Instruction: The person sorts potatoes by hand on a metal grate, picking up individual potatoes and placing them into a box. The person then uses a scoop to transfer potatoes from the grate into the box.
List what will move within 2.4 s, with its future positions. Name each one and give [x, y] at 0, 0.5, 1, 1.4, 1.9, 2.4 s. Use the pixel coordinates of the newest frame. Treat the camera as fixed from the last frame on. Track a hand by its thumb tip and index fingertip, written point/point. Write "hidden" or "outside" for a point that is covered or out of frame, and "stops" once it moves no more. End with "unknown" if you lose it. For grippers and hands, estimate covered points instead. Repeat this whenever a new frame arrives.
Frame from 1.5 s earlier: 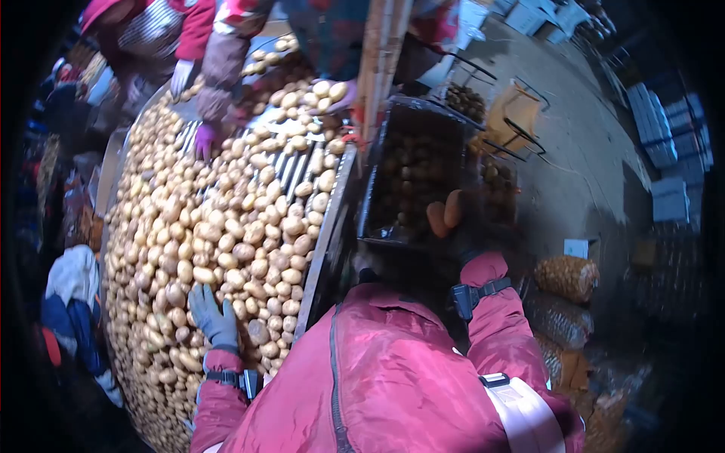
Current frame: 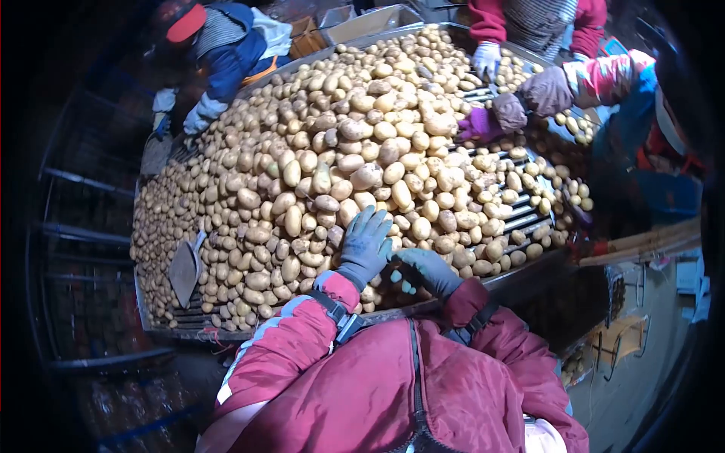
small yellowish potato: hidden hidden [313, 299] [265, 359] hidden hidden
left hand: [390, 241]/[389, 222] [389, 236]/[387, 221] [320, 299]/[318, 284] [268, 358]/[268, 354] [359, 412]/[361, 411] [358, 414]/[359, 414]
right hand: [401, 259]/[392, 262] [415, 271]/[403, 279] [338, 322]/[334, 316] [289, 334]/[289, 329] [258, 289]/[263, 289] [252, 291]/[256, 292]

